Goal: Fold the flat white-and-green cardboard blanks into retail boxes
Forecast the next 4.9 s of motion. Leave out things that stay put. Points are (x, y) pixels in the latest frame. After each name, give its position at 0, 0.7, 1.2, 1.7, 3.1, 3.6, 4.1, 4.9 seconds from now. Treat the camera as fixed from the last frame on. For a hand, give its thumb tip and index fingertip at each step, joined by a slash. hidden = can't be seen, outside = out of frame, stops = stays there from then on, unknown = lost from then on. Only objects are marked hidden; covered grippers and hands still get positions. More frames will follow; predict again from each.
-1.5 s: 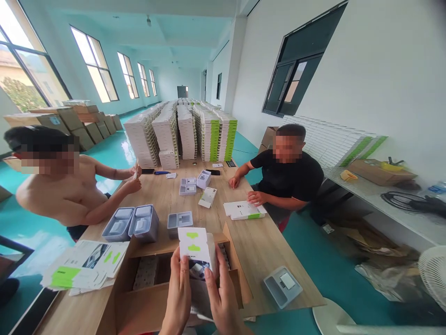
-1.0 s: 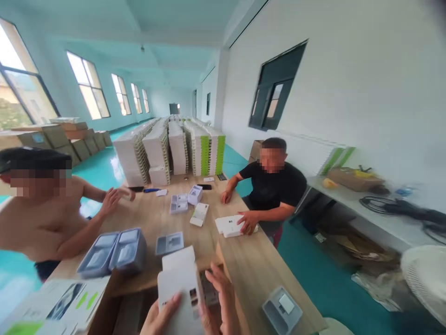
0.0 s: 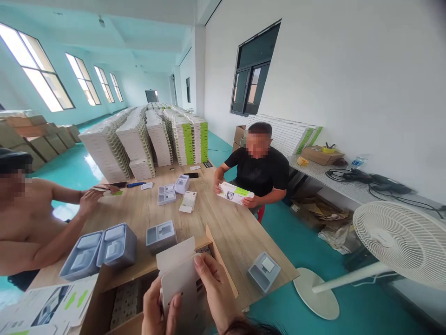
white-and-green cardboard retail box: (183, 288) (175, 313) (176, 315) (182, 318) (177, 329) (179, 322) (178, 312) outside
left hand: (170, 298)/(151, 267) (170, 334)/(194, 292) outside/(194, 316) outside/(182, 294) (159, 287)/(172, 287) (179, 290)/(177, 283) unknown
right hand: (198, 254)/(200, 276) (167, 328)/(166, 274) (175, 314)/(171, 295) (200, 301)/(197, 289) (188, 276)/(179, 289) (164, 308)/(159, 285) (186, 301)/(190, 293) (173, 319)/(172, 321)

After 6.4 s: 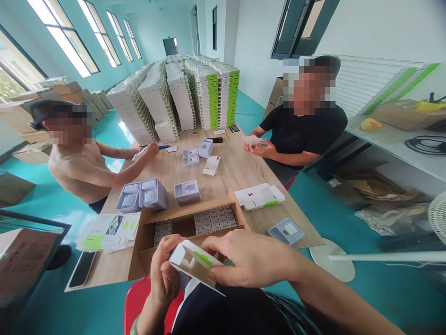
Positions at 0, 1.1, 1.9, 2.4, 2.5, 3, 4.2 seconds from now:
white-and-green cardboard retail box: (195, 268) (206, 264) (210, 250) (216, 255) (216, 255) (208, 248) (216, 260)
right hand: (206, 270)/(206, 267) (213, 232)/(206, 236) (214, 229)/(212, 236) (214, 224)/(216, 238) (215, 229)/(216, 238) (205, 224)/(204, 222) (211, 236)/(196, 225)

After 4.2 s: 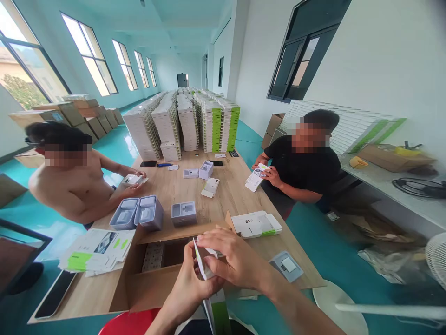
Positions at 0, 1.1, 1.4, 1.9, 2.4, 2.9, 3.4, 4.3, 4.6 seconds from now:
white-and-green cardboard retail box: (210, 287) (217, 298) (218, 297) (220, 287) (216, 292) (207, 268) (198, 260) (225, 200) (219, 202)
left hand: (224, 271)/(205, 242) (230, 300)/(216, 243) (228, 298)/(216, 240) (208, 282)/(214, 258) (201, 263)/(202, 266) (188, 235)/(201, 236) (183, 238)/(179, 229) (126, 249)/(124, 251) (102, 254)/(96, 265)
right hand: (207, 259)/(193, 247) (220, 288)/(210, 283) (220, 291)/(211, 289) (230, 264)/(223, 250) (226, 265)/(220, 239) (212, 248)/(207, 240) (203, 255)/(202, 248) (207, 190)/(208, 191) (205, 200)/(204, 200)

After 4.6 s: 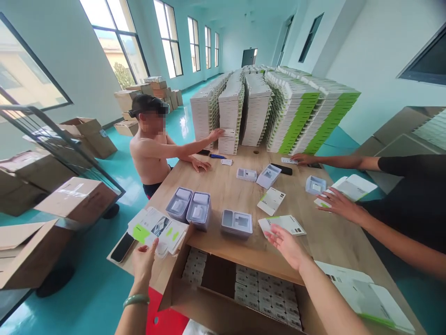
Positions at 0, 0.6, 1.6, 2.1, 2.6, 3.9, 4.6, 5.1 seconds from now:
white-and-green cardboard retail box: (155, 229) (152, 235) outside (286, 316) outside outside outside (293, 333)
left hand: (155, 238)/(150, 247) (157, 252)/(149, 254) outside outside/(262, 291) outside/(280, 327) outside/(240, 325) (262, 314)/(257, 270) outside/(258, 281)
right hand: (272, 225)/(270, 224) (285, 308)/(271, 300) outside outside/(293, 300) outside/(315, 305) outside/(294, 330) outside/(311, 299) outside

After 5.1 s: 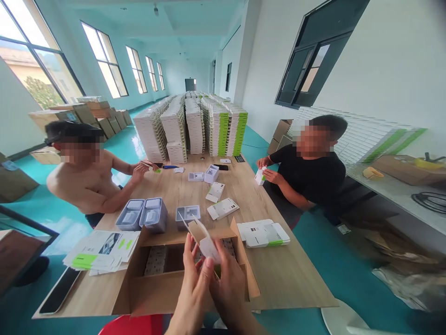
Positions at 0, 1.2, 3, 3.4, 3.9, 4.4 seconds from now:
white-and-green cardboard retail box: (204, 246) (209, 284) (226, 301) (217, 311) (207, 329) (205, 323)
left hand: (201, 252)/(191, 235) (194, 258)/(198, 262) (213, 304)/(214, 273) (194, 308)/(195, 280) outside/(200, 305) outside/(193, 304)
right hand: (205, 261)/(215, 237) (220, 244)/(215, 258) (229, 301)/(213, 287) (208, 280)/(205, 280) (207, 303)/(218, 317) (206, 297)/(209, 309)

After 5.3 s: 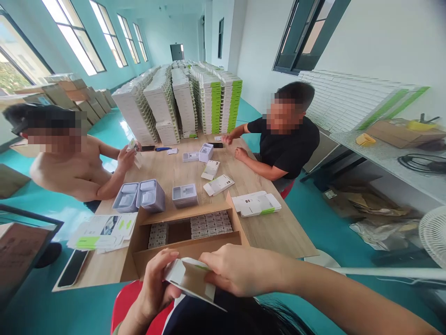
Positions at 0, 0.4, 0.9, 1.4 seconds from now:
white-and-green cardboard retail box: (192, 281) (192, 270) stops
left hand: (175, 297)/(175, 253) (180, 285)/(177, 245) (180, 285)/(184, 246) (177, 281)/(185, 248)
right hand: (205, 282)/(206, 276) (203, 280)/(193, 264) (214, 269)/(218, 272) (206, 275)/(205, 271)

